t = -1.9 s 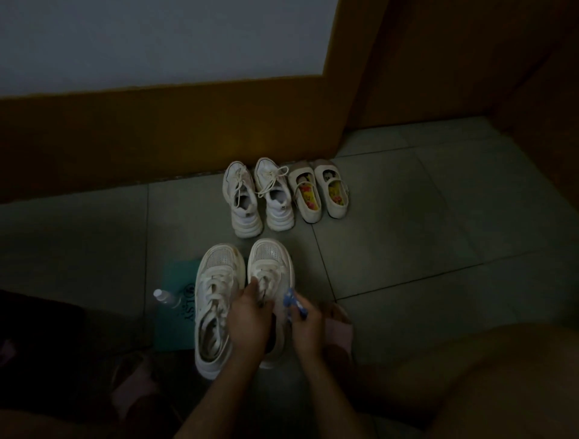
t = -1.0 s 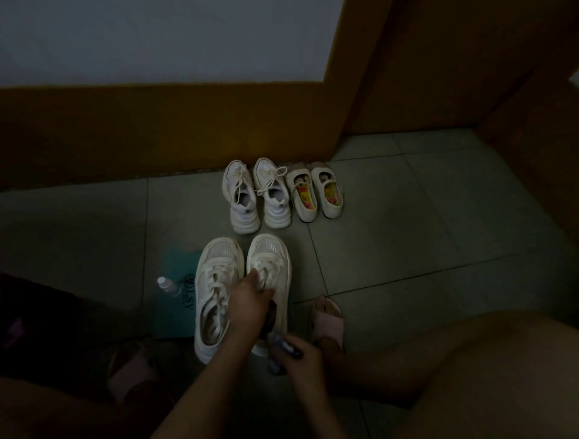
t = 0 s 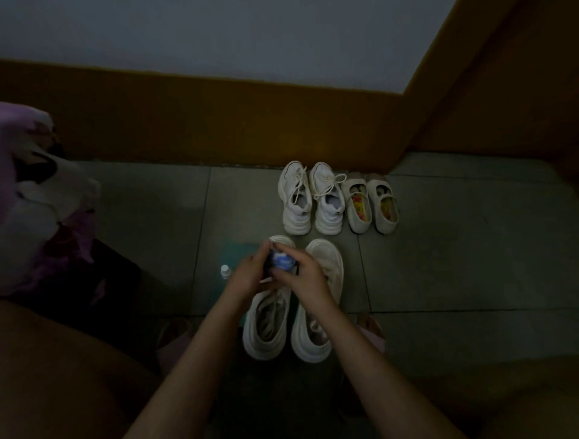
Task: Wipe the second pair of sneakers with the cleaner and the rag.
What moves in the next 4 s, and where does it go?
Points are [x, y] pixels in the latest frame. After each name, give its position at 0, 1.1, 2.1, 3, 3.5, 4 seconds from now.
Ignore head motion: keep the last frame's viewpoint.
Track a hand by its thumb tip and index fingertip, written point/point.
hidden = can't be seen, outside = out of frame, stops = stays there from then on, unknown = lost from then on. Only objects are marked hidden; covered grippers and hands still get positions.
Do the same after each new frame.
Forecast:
blue patterned rag: [281, 261] [282, 223] [282, 248] [260, 228] [272, 233] [275, 249]
white mesh-toe sneaker: [270, 303] [270, 291] [265, 294] stops
left hand: [271, 241]/[282, 253] [272, 285]/[250, 266] [260, 286]/[250, 269] stops
right hand: [274, 269]/[275, 246] [278, 217]/[277, 215] [284, 248]/[280, 242] [260, 224]/[260, 227] [274, 229]/[269, 229] [280, 253]/[274, 245]

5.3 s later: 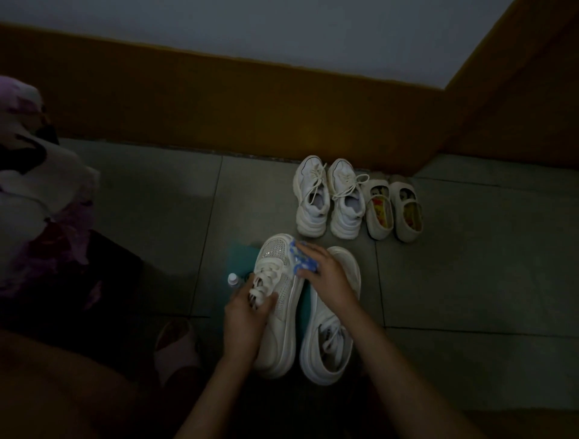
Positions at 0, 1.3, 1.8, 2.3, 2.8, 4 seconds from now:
blue patterned rag: [302, 260] [301, 243] [299, 277] [301, 241] [308, 285] [228, 249]
left hand: [274, 296]/[264, 275] [277, 297]/[263, 276] [277, 298]/[265, 277] [278, 298]/[266, 278] [285, 297]/[263, 275] [233, 239]/[230, 230]
right hand: [297, 269]/[296, 243] [298, 244]/[291, 246] [297, 276]/[297, 264] [297, 242]/[291, 243] [303, 285]/[302, 273] [250, 290]/[292, 251]

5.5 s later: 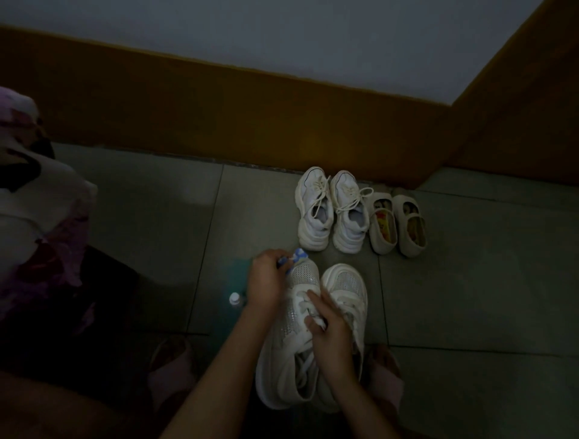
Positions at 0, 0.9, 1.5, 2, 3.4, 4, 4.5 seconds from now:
blue patterned rag: [293, 259] [322, 256] [299, 266] [292, 298] outside outside outside
left hand: [289, 262]/[291, 263] [314, 253]/[316, 249] [288, 269]/[291, 266] [279, 295]/[281, 288] [264, 358]/[267, 372] [283, 406]/[281, 419] [227, 333]/[234, 351]
right hand: [305, 316]/[305, 291] [306, 312]/[306, 291] [309, 318]/[305, 290] [308, 319]/[303, 291] [302, 318]/[299, 293] [292, 314]/[293, 292] [310, 311]/[304, 298]

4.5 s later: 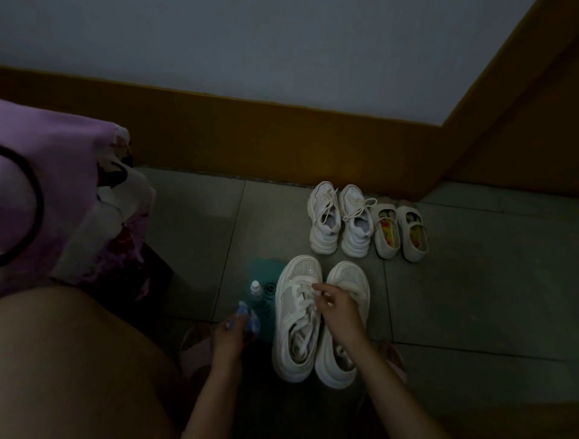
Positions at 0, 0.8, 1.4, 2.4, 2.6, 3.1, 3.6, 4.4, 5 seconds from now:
blue patterned rag: [246, 319] [266, 298] stops
left hand: [247, 310]/[253, 324] [272, 318]/[275, 313] [305, 326]/[296, 313] [282, 290]/[292, 286] [285, 294]/[293, 283] [289, 253]/[295, 270] [299, 297]/[296, 306] [299, 290]/[301, 288] [312, 283]/[312, 295]
right hand: [316, 293]/[311, 284] [309, 306]/[309, 303] [310, 314]/[315, 315] [307, 323]/[295, 309] [310, 313]/[306, 306] [346, 250]/[338, 267] [306, 300]/[312, 305] [318, 286]/[317, 293] [320, 264]/[323, 281]

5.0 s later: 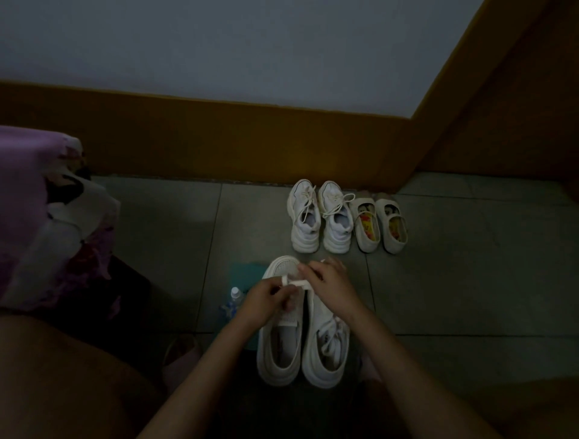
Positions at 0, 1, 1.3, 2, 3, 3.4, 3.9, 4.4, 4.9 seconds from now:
left hand: [293, 285]/[293, 297] [282, 295]/[287, 288] [282, 296]/[285, 290] [267, 292]/[270, 301] [283, 295]/[268, 313] [285, 289]/[289, 298] [297, 301]/[300, 293] [296, 294]/[302, 288] [290, 285]/[295, 298]
right hand: [299, 266]/[304, 282] [292, 295]/[287, 287] [331, 274]/[321, 273] [310, 300]/[311, 301] [307, 310]/[309, 310] [298, 299]/[300, 300] [285, 287]/[291, 290] [281, 285]/[280, 284] [291, 293]/[288, 285]

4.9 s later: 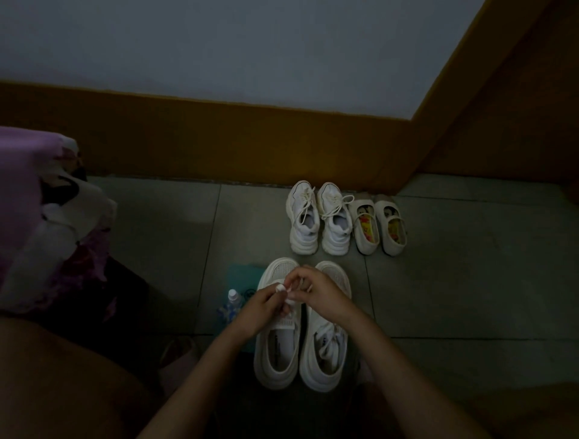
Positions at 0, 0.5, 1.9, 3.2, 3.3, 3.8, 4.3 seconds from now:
left hand: [288, 288]/[293, 300] [293, 288]/[294, 303] [283, 304]/[288, 300] [264, 299]/[260, 304] [260, 299]/[258, 305] [255, 301]/[254, 306] [280, 275]/[286, 275]
right hand: [289, 295]/[285, 287] [290, 294]/[290, 290] [289, 302]/[285, 300] [316, 310]/[310, 308] [316, 313]/[310, 309] [320, 316]/[319, 322] [335, 303]/[341, 308]

